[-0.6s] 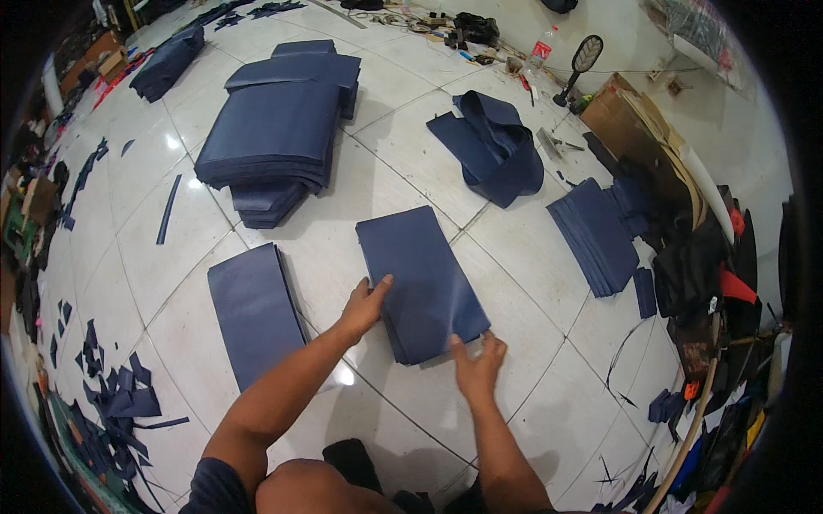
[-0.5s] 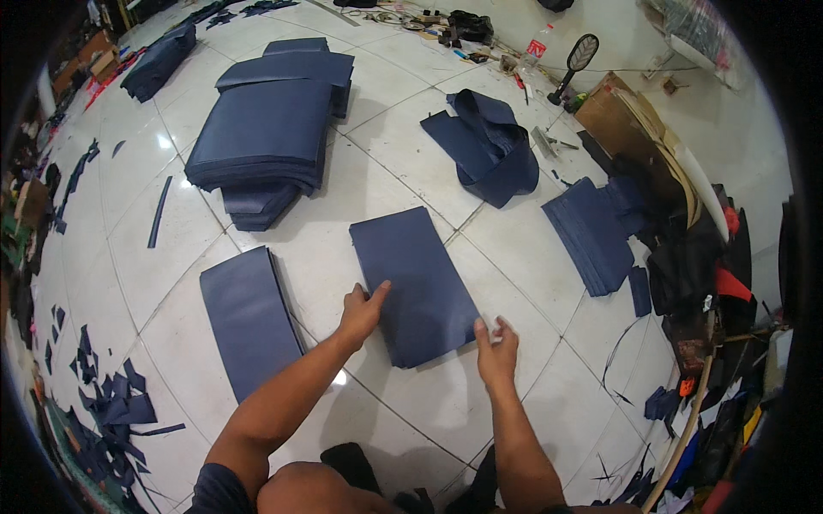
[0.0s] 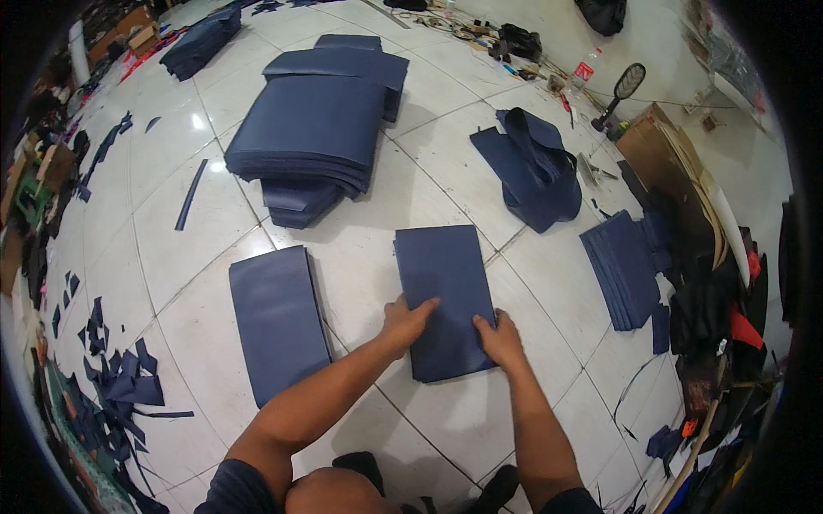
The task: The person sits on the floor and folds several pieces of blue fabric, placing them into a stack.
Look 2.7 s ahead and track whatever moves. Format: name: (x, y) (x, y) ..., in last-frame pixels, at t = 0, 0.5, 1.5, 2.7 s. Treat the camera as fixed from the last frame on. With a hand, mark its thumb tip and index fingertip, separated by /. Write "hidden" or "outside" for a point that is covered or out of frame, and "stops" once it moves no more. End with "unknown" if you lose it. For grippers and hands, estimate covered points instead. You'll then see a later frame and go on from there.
stack of folded blue fabric: (445, 302) (454, 300) (442, 330) (307, 101)
left hand: (437, 299)/(411, 298) (444, 300)/(407, 297) (434, 330)/(408, 334) (272, 346)/(259, 354)
right hand: (479, 313)/(499, 310) (483, 307)/(493, 311) (492, 383)/(481, 369) (370, 77)/(369, 82)

